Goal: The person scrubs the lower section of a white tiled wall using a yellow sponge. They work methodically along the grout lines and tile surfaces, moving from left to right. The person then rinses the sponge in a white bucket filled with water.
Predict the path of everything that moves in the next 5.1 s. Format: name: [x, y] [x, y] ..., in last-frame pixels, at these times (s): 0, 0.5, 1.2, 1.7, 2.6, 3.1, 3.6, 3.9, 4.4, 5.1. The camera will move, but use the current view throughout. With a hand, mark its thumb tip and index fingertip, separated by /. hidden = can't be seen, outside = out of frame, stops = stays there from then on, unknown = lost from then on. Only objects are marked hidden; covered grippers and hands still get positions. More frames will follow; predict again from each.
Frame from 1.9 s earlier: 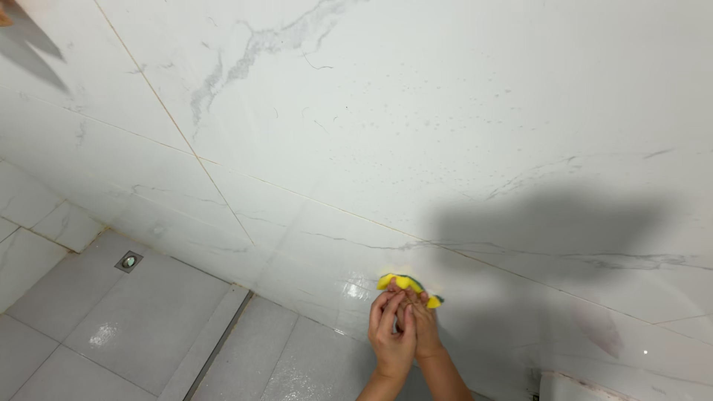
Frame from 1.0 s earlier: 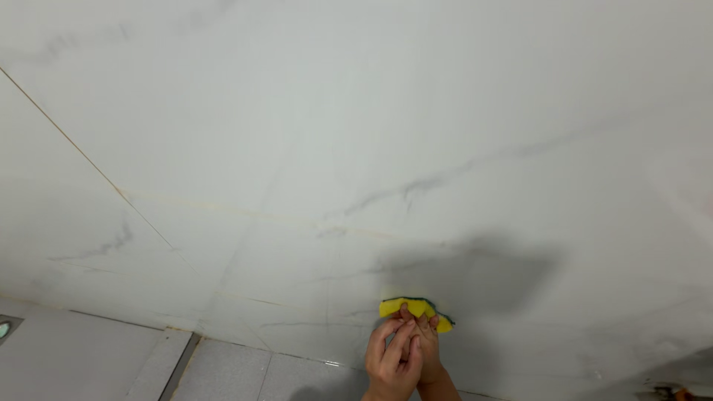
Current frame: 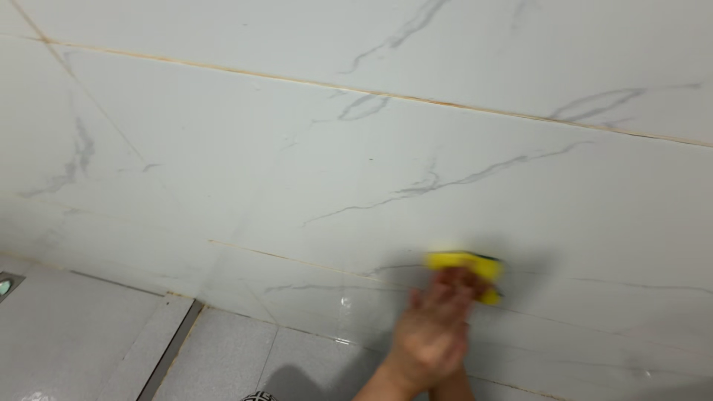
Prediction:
yellow sponge with green scouring pad: [466, 268] [485, 290] [449, 300] [598, 345] [582, 347] [625, 340] [516, 312] [464, 299] [369, 264] [342, 268]
left hand: [454, 324]/[455, 295] [473, 339]/[480, 314] [426, 331]/[441, 312] [565, 380]/[588, 352] [557, 382]/[582, 354] [586, 375]/[611, 347] [488, 348]/[498, 320] [449, 336]/[455, 307] [362, 293]/[357, 266] [346, 298]/[338, 272]
right hand: [402, 302]/[407, 282] [460, 309]/[465, 296] [444, 318]/[437, 318] [604, 361]/[615, 352] [581, 360]/[596, 351] [613, 354]/[633, 349] [509, 326]/[514, 319] [457, 315]/[466, 304] [357, 279]/[360, 269] [343, 285]/[336, 272]

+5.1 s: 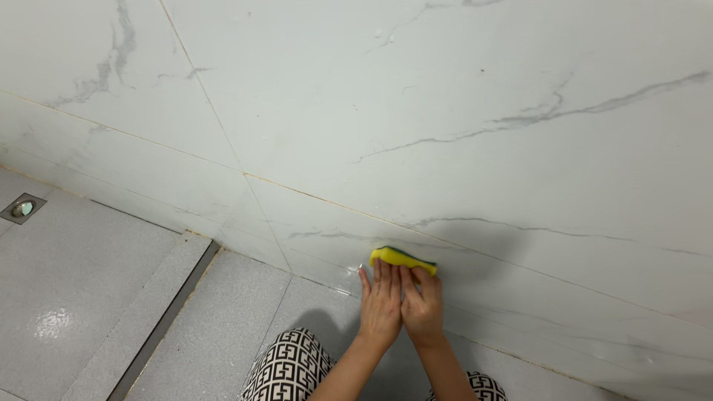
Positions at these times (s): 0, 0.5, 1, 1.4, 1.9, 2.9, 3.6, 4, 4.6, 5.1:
yellow sponge with green scouring pad: [403, 260] [384, 252] [402, 234] [331, 214] [400, 249] [469, 314] [483, 330] [539, 322] [596, 342] [528, 346]
left hand: [400, 292]/[395, 263] [383, 282]/[376, 255] [398, 266]/[396, 235] [330, 247]/[319, 219] [391, 281]/[390, 252] [464, 320]/[455, 321] [480, 334]/[476, 335] [532, 328]/[526, 333] [592, 350]/[584, 353] [527, 351]/[522, 350]
right hand: [405, 280]/[402, 265] [381, 275]/[381, 259] [384, 254]/[395, 238] [329, 245]/[328, 223] [390, 264]/[388, 262] [466, 325]/[475, 324] [478, 339]/[484, 337] [529, 335]/[539, 336] [582, 352]/[594, 352] [527, 354]/[534, 352]

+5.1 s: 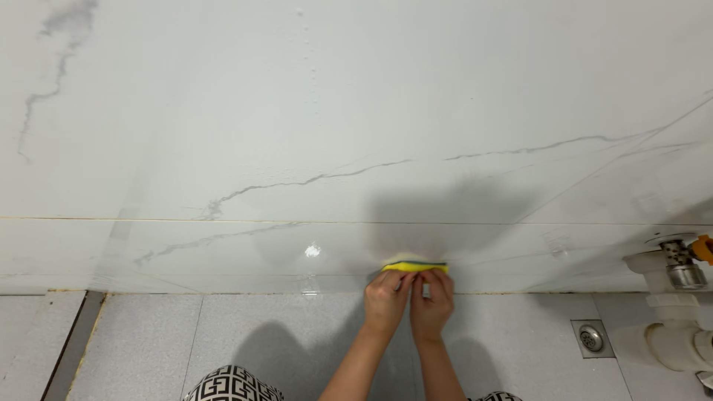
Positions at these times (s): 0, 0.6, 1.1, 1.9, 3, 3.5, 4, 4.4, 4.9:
yellow sponge with green scouring pad: [416, 267] [456, 257] [445, 261] [362, 272] [294, 258] [324, 276] [330, 269] [335, 280] [355, 258]
left hand: [412, 272]/[408, 272] [455, 258]/[449, 262] [442, 267]/[437, 270] [355, 279]/[352, 279] [286, 261]/[287, 266] [319, 276]/[318, 280] [327, 271]/[327, 275] [333, 278]/[328, 282] [349, 261]/[348, 269]
right hand: [419, 275]/[424, 271] [455, 260]/[461, 258] [445, 267]/[450, 266] [370, 281]/[371, 275] [305, 263]/[303, 264] [332, 276]/[332, 277] [340, 272]/[336, 272] [341, 280]/[341, 276] [364, 263]/[361, 264]

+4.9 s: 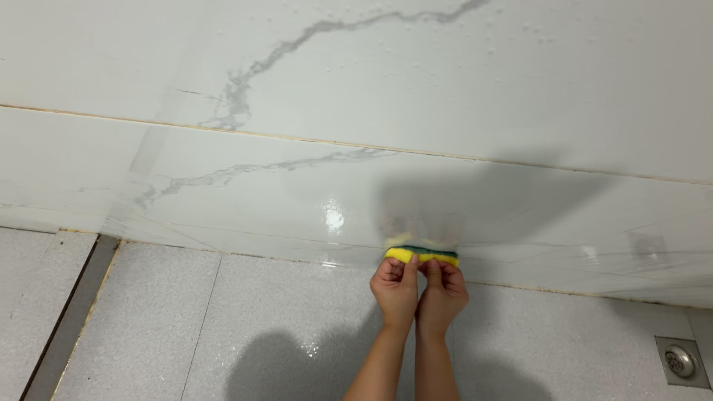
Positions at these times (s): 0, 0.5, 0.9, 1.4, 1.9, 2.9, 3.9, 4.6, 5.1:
yellow sponge with green scouring pad: [422, 255] [393, 279] [454, 259] [431, 282] [518, 265] [546, 279] [656, 286] [473, 255] [356, 235]
left hand: [413, 259]/[411, 269] [392, 278]/[387, 281] [441, 264]/[442, 269] [430, 280]/[425, 282] [505, 270]/[507, 277] [534, 283]/[536, 287] [653, 289]/[652, 293] [454, 256]/[460, 259] [337, 238]/[346, 244]
right hand: [434, 263]/[429, 265] [401, 280]/[400, 277] [462, 268]/[456, 269] [437, 287]/[436, 279] [529, 275]/[524, 275] [551, 286]/[548, 287] [651, 287]/[653, 288] [483, 259]/[480, 261] [367, 243]/[366, 241]

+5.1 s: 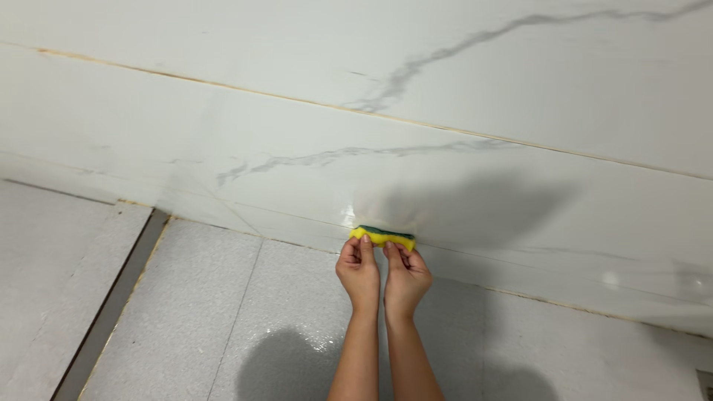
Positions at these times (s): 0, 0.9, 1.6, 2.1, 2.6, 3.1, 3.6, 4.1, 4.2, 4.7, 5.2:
yellow sponge with green scouring pad: [383, 236] [379, 227] [356, 209] [397, 217] [335, 226] [339, 220] [338, 227] [342, 255] [347, 251] [371, 233] [395, 225]
left hand: [365, 238]/[373, 244] [365, 227]/[369, 228] [340, 211]/[346, 215] [385, 218]/[384, 219] [319, 225]/[326, 228] [326, 220]/[330, 224] [324, 226]/[328, 230] [342, 259]/[343, 255] [340, 253]/[342, 251] [363, 233]/[362, 238] [382, 228]/[384, 233]
right hand: [394, 244]/[393, 243] [391, 234]/[386, 234] [368, 221]/[366, 219] [408, 224]/[401, 225] [345, 230]/[342, 232] [354, 228]/[350, 228] [352, 233]/[348, 233] [352, 259]/[351, 259] [356, 254]/[355, 254] [386, 242]/[382, 242] [410, 233]/[405, 232]

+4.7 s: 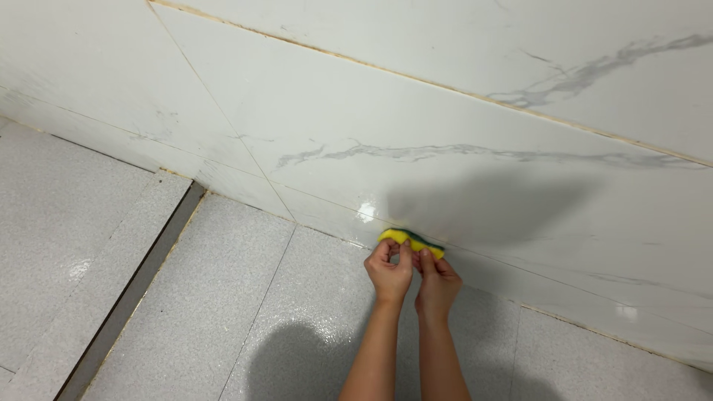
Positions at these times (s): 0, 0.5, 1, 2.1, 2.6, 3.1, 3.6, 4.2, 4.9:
yellow sponge with green scouring pad: [412, 242] [443, 238] [345, 210] [397, 255] [457, 283] [453, 284] [372, 226] [371, 190] [380, 172]
left hand: [405, 240]/[403, 246] [430, 240]/[431, 245] [332, 209]/[340, 218] [393, 259]/[393, 262] [453, 286]/[451, 287] [448, 286]/[446, 287] [363, 228]/[365, 238] [361, 199]/[363, 205] [368, 180]/[366, 189]
right hand: [427, 252]/[422, 252] [458, 248]/[452, 246] [362, 219]/[357, 220] [408, 260]/[404, 259] [465, 289]/[462, 285] [463, 291]/[462, 288] [391, 242]/[388, 236] [396, 215]/[389, 205] [407, 198]/[398, 193]

